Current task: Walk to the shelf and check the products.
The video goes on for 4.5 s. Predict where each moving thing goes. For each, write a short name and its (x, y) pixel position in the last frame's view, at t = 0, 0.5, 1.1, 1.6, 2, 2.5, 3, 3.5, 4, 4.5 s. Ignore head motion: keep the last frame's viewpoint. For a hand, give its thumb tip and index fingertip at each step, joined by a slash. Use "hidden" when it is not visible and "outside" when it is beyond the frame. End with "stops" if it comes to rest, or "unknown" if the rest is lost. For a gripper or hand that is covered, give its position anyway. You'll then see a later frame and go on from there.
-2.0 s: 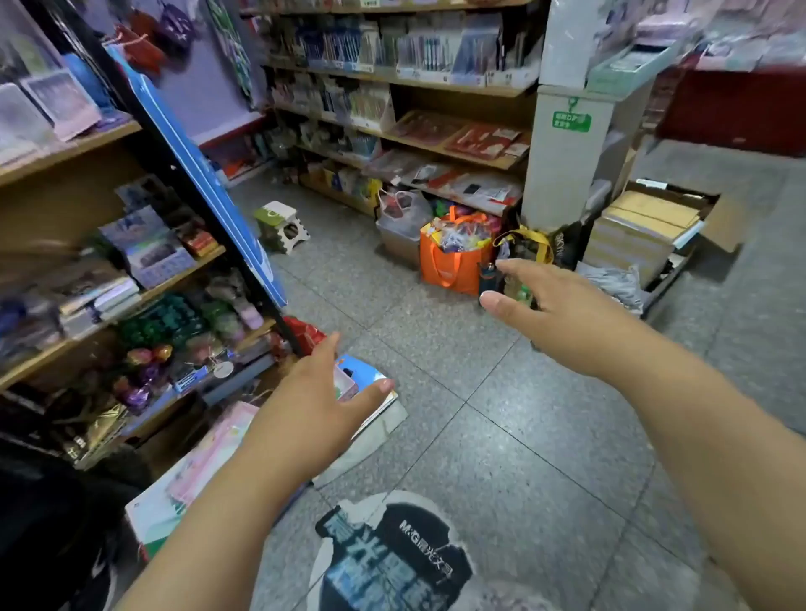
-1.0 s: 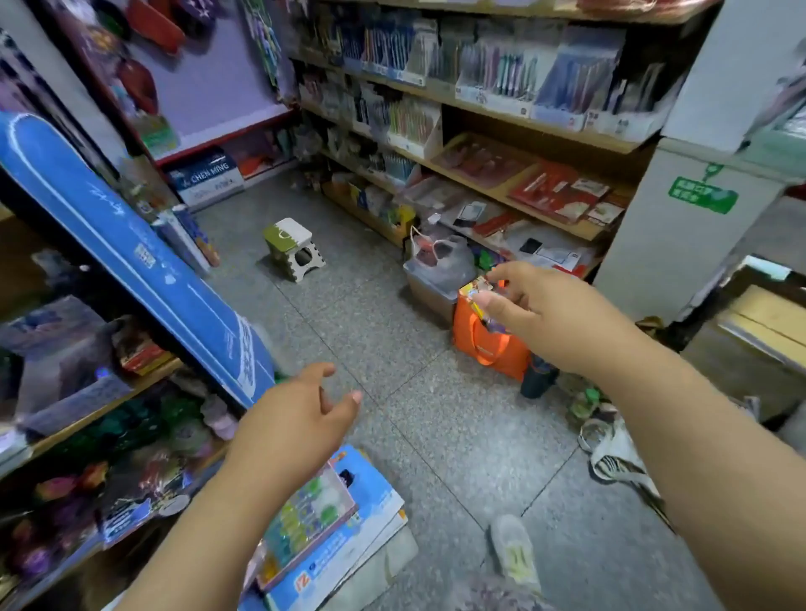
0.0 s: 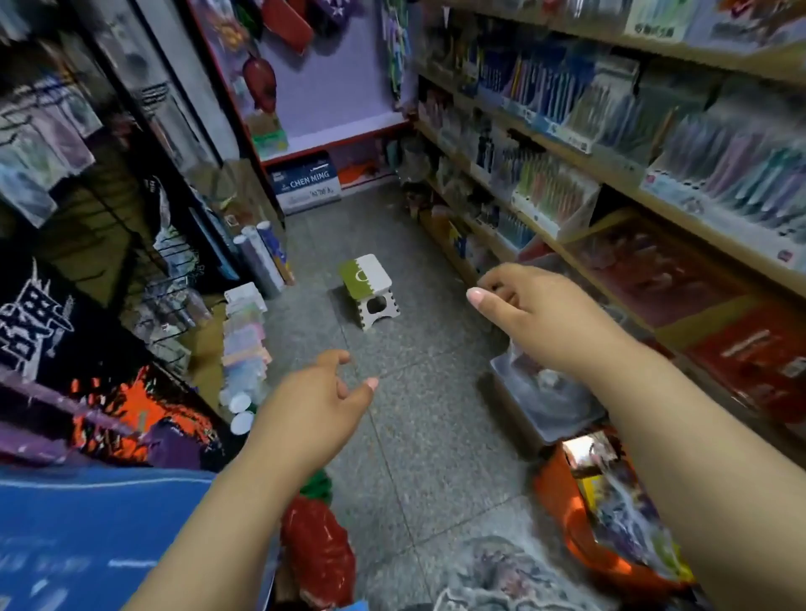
left hand: (374, 370)/(350, 347) (351, 220)/(334, 218) (295, 167)/(283, 168) (224, 142)/(215, 149) (197, 138)/(188, 142) (167, 135)/(155, 141) (144, 137)/(136, 145) (141, 144)/(130, 155) (163, 178)/(156, 189) (209, 271)/(205, 281)
right hand: (467, 283)/(475, 281) (398, 159)/(405, 165) (328, 118)/(335, 127) (248, 108)/(256, 115) (214, 100)/(222, 109) (169, 102)/(174, 110) (128, 104)/(132, 113) (114, 121)/(108, 132) (144, 151)/(136, 163) (200, 255)/(190, 267)

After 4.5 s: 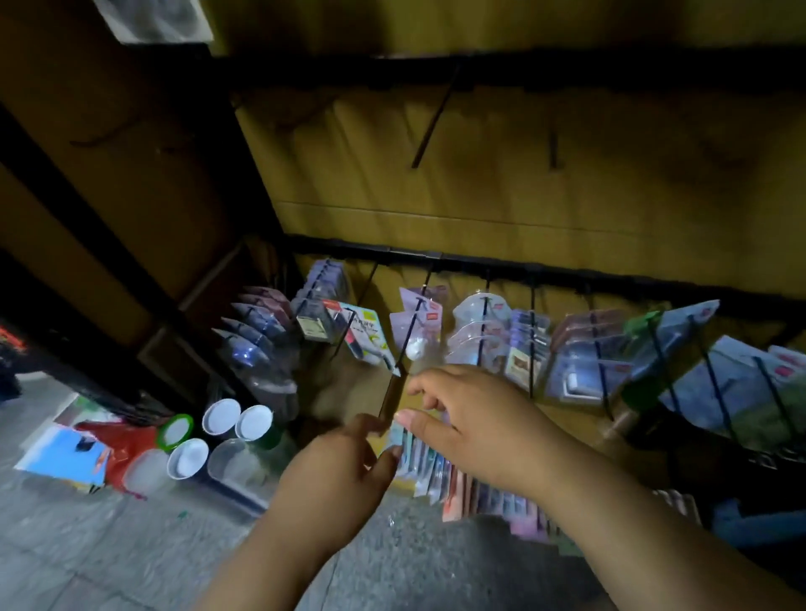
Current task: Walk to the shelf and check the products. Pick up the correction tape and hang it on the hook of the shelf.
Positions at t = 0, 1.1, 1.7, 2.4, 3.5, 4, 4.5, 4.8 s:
pale blue correction tape pack: hidden (392, 456) (392, 456) (392, 456) (386, 456) (365, 475) (362, 475) (348, 480)
pale blue correction tape pack: hidden hidden hidden (397, 467) (397, 467) (397, 451) (400, 446) (395, 450)
left hand: (401, 432)/(390, 414) (360, 542)/(341, 516) (350, 562)/(327, 527) (352, 490)/(340, 480) (365, 471)/(354, 463) (366, 478)/(370, 478) (363, 479)/(367, 477) (348, 483)/(350, 482)
right hand: (390, 407)/(395, 377) (395, 490)/(408, 462) (392, 493)/(410, 469) (387, 436)/(404, 431) (395, 435)/(399, 448) (405, 419)/(411, 423) (411, 414)/(425, 419) (403, 419)/(407, 428)

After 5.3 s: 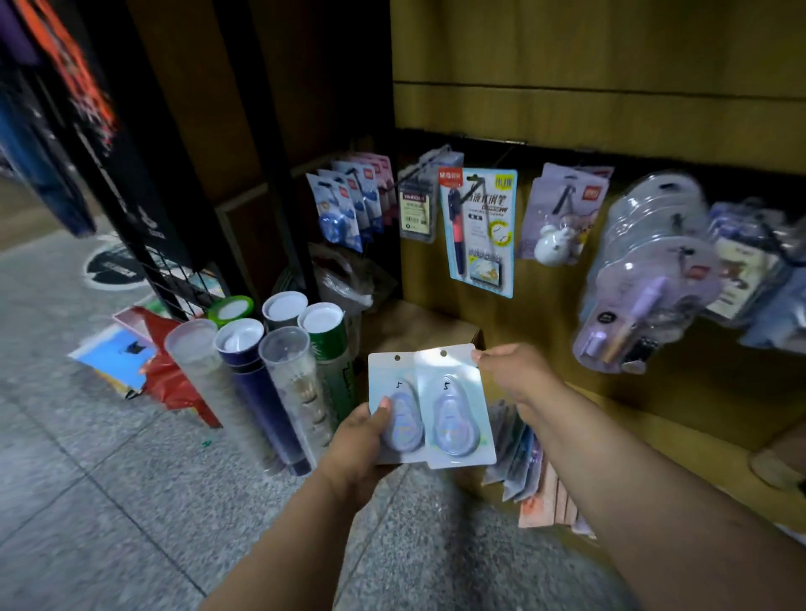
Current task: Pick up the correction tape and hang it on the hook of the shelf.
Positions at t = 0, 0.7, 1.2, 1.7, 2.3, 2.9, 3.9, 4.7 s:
pale blue correction tape pack: (397, 408) (341, 315) (230, 111) (221, 5) (201, 33) outside outside outside
pale blue correction tape pack: (455, 407) (404, 318) (347, 147) outside outside outside outside outside
left hand: (390, 399)/(406, 402) (386, 317)/(405, 312) (295, 126)/(328, 150) (225, 17)/(253, 36) (206, 48)/(228, 59) outside/(223, 15) outside outside
right hand: (468, 350)/(474, 357) (433, 237)/(439, 249) (342, 155)/(343, 159) outside outside outside outside outside

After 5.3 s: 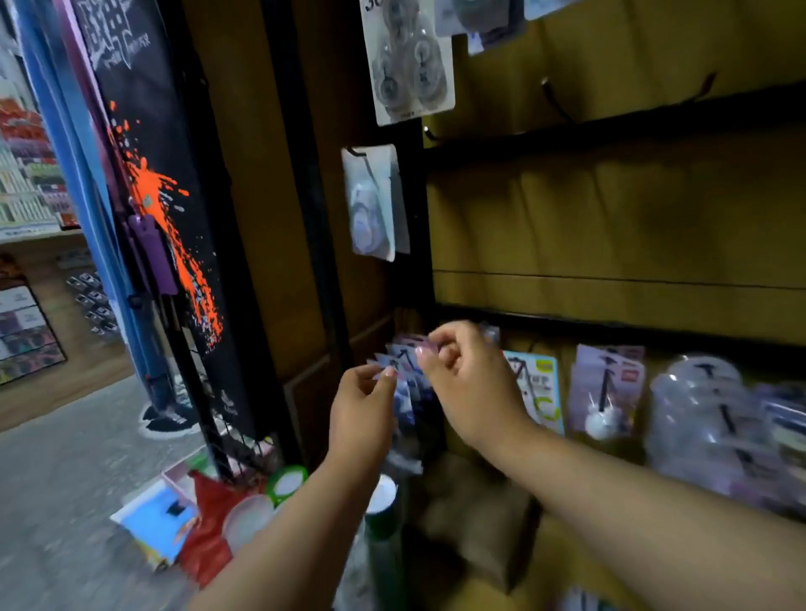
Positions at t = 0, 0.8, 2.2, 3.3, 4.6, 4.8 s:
white correction tape pack with red logo: hidden outside outside (480, 609) (420, 398) (409, 386)
white correction tape pack with red logo: hidden outside outside outside (430, 177) (432, 181)
left hand: (390, 366)/(386, 367) (472, 605)/outside outside outside (414, 393)/(418, 389) (404, 385)/(410, 379)
right hand: (418, 345)/(427, 340) (581, 602)/outside (548, 557)/(558, 566) (538, 558)/(541, 576) (432, 178)/(449, 183) (434, 180)/(446, 188)

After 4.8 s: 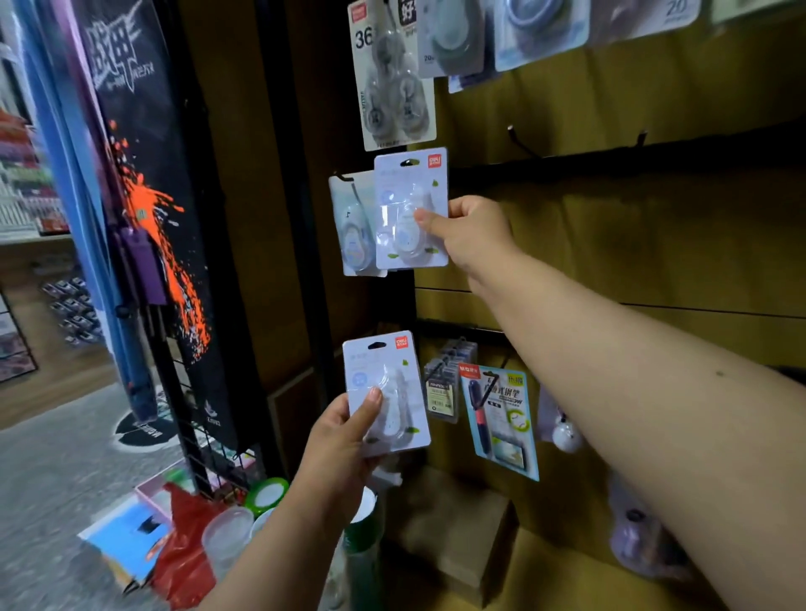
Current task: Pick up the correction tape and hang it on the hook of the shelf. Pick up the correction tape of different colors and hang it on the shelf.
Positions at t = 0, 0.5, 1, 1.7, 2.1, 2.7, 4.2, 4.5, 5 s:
white correction tape pack with red logo: (387, 393) (370, 340) (405, 216) (420, 212) (425, 212) (433, 215) stops
white correction tape pack with red logo: (412, 209) (423, 208) hidden hidden (458, 207) stops
left hand: (382, 393)/(389, 388) (367, 338)/(378, 337) (389, 218)/(361, 209) (398, 215)/(380, 208) (404, 223)/(387, 221) (450, 346)/(441, 346) outside outside outside
right hand: (414, 207)/(425, 214) (428, 233)/(460, 231) (409, 210)/(417, 224) (418, 203)/(434, 222) (427, 217)/(445, 237) (475, 332)/(487, 357) outside outside outside

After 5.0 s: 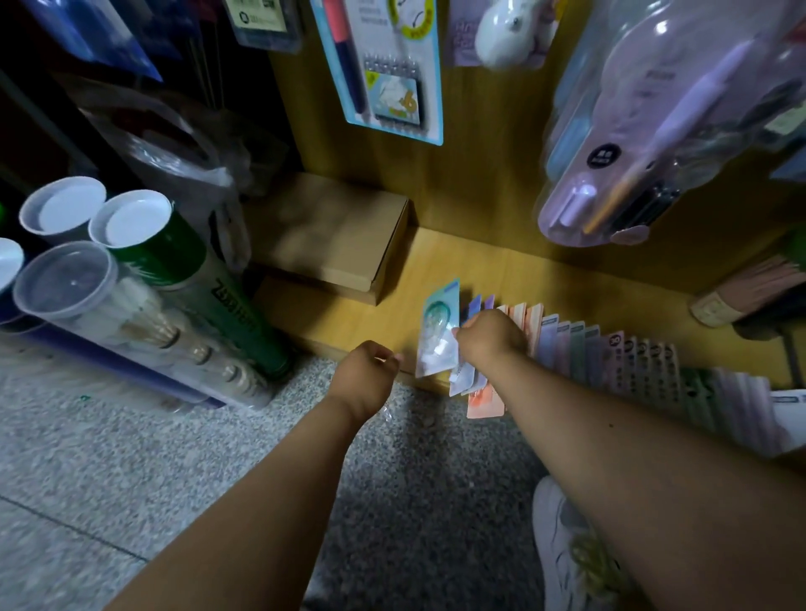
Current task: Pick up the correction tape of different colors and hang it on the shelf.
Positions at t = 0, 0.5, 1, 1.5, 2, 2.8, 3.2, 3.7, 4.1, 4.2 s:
green correction tape pack: (438, 330) (396, 343) (367, 353) (347, 315) (349, 319) (329, 302) (298, 270) (50, 153) hidden hidden
blue correction tape pack: (467, 353) (465, 346) (452, 328) (391, 331) (393, 342) (353, 300) (334, 264) (188, 143) hidden hidden
purple correction tape pack: (481, 375) (481, 375) (481, 375) (481, 375) (476, 346) (408, 309) (401, 294) hidden hidden hidden
left hand: (400, 349)/(392, 357) (398, 342)/(380, 349) (368, 347)/(358, 353) (372, 318)/(380, 322) (385, 336)/(374, 334) (380, 309)/(373, 301) (375, 290)/(358, 270) (310, 218)/(287, 144) unknown
right hand: (456, 325)/(468, 332) (468, 316)/(483, 337) (477, 314)/(482, 324) (419, 326)/(426, 337) (485, 338)/(501, 342) (431, 283)/(452, 311) (402, 264)/(413, 270) (343, 201)/(411, 201) unknown

